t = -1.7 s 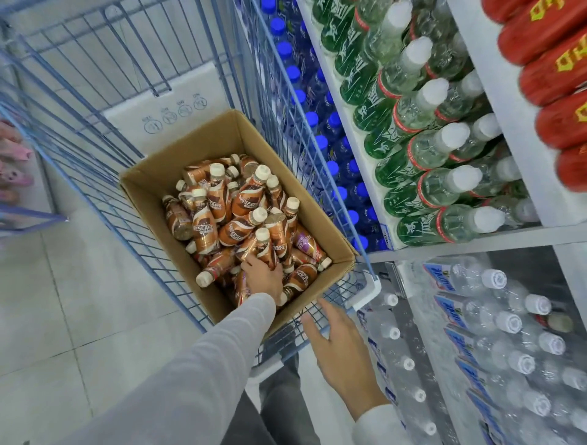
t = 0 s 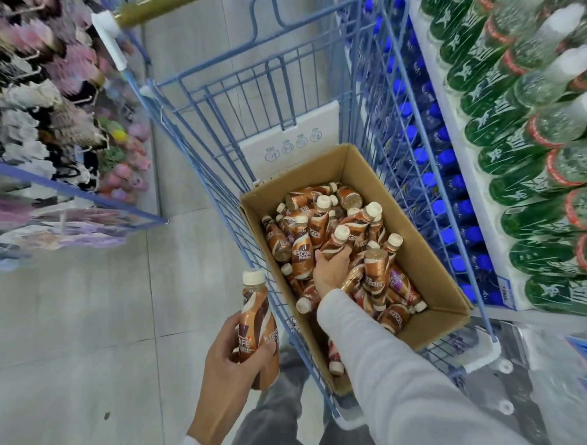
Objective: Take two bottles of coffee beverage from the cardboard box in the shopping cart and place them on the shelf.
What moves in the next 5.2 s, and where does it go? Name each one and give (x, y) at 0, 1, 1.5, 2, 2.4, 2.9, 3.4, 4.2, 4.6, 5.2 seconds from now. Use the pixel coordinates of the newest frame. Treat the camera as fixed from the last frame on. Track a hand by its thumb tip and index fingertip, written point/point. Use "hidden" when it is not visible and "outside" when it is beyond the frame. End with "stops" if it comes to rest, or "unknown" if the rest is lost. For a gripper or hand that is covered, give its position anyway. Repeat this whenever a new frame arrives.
brown Nescafe coffee bottle: (258, 330) outside hidden hidden hidden hidden hidden hidden hidden hidden
brown Nescafe coffee bottle: (332, 248) outside hidden hidden hidden hidden hidden hidden hidden hidden
left hand: (271, 342)/(258, 313) outside unknown
right hand: (318, 253)/(341, 247) outside unknown

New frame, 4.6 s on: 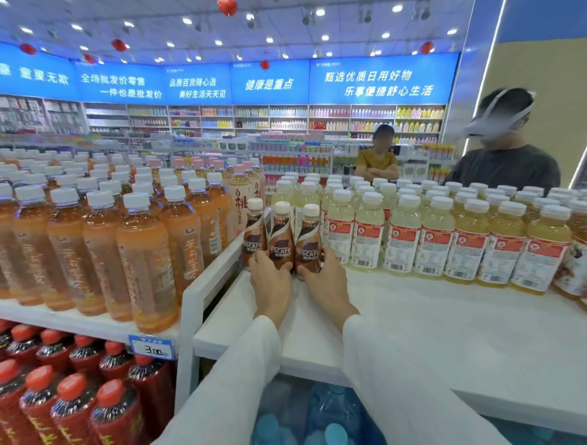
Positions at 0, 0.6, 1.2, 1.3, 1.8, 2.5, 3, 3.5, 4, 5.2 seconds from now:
left hand: (289, 262)/(271, 253) (286, 260)/(269, 251) (291, 273)/(268, 263) (294, 287)/(270, 277) outside unknown
right hand: (299, 269)/(313, 250) (297, 267)/(310, 251) (312, 283)/(336, 261) (331, 302)/(346, 278) outside outside outside outside outside unknown

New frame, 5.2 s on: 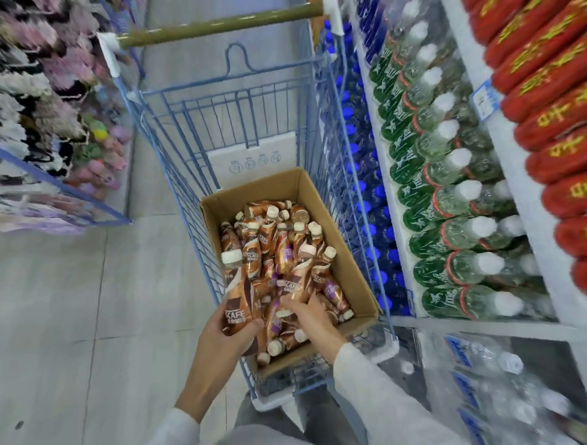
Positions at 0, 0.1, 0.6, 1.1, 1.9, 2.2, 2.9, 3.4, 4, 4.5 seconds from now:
brown Nescafe coffee bottle: (238, 298) (250, 293) (495, 387) hidden hidden hidden hidden hidden hidden hidden
brown Nescafe coffee bottle: (297, 280) (309, 281) (513, 378) outside hidden hidden hidden hidden hidden hidden
left hand: (265, 322)/(252, 303) (278, 320)/(264, 298) (480, 406)/(474, 366) unknown
right hand: (279, 294)/(296, 290) (294, 298)/(312, 291) (525, 436)/(516, 389) unknown

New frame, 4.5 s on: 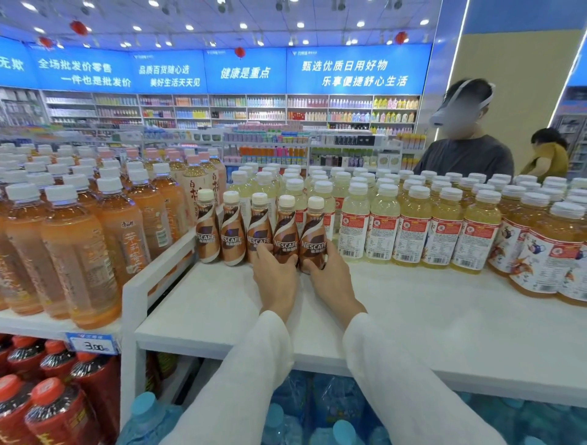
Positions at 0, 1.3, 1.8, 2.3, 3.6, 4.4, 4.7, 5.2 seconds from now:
brown Nescafe coffee bottle: hidden hidden outside outside hidden outside (258, 426) (365, 289)
brown Nescafe coffee bottle: hidden hidden outside outside outside outside (389, 394) (448, 300)
left hand: (294, 254)/(274, 247) outside unknown
right hand: (305, 262)/(318, 239) outside outside outside outside outside (367, 425)/(377, 380) (421, 311)/(444, 299)

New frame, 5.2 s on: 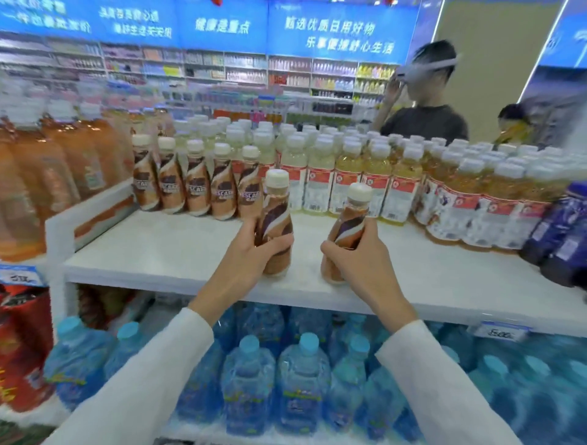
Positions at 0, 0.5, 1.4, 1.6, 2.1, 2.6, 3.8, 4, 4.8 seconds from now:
brown Nescafe coffee bottle: (274, 224) (277, 226) (253, 223) (194, 212) (129, 184) (129, 181) (123, 182) (123, 182) hidden
brown Nescafe coffee bottle: (346, 234) (344, 235) (289, 228) (230, 215) (158, 187) (157, 183) (156, 186) (156, 186) hidden
left hand: (292, 239)/(282, 218) (298, 267)/(270, 233) (261, 257)/(240, 230) (206, 243)/(183, 224) (144, 213)/(132, 200) (141, 209)/(123, 200) (131, 218)/(113, 211) (117, 254)/(105, 245) outside
right hand: (322, 243)/(345, 235) (323, 273)/(345, 240) (268, 262)/(293, 238) (209, 245)/(235, 223) (149, 216)/(172, 200) (148, 212)/(171, 198) (167, 224)/(189, 206) (187, 246)/(201, 228) outside

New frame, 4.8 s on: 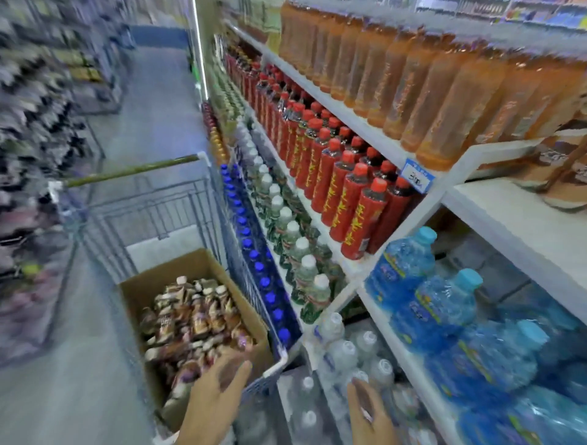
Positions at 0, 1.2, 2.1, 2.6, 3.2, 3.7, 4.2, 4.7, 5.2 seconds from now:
brown Nescafe coffee bottle: hidden (167, 306) (158, 324) (136, 341) (157, 301) (302, 269) outside outside outside
brown Nescafe coffee bottle: hidden (162, 224) (162, 224) (155, 270) (160, 202) (339, 214) outside outside outside
left hand: (246, 364)/(247, 360) (190, 297)/(175, 288) (169, 318)/(151, 318) (144, 340)/(130, 331) (170, 298)/(158, 288) (311, 277)/(301, 254) outside outside outside
right hand: (342, 398)/(338, 378) (245, 311)/(246, 311) (202, 305)/(206, 311) (166, 324)/(196, 316) (204, 293)/(227, 287) (319, 289)/(349, 277) outside outside outside

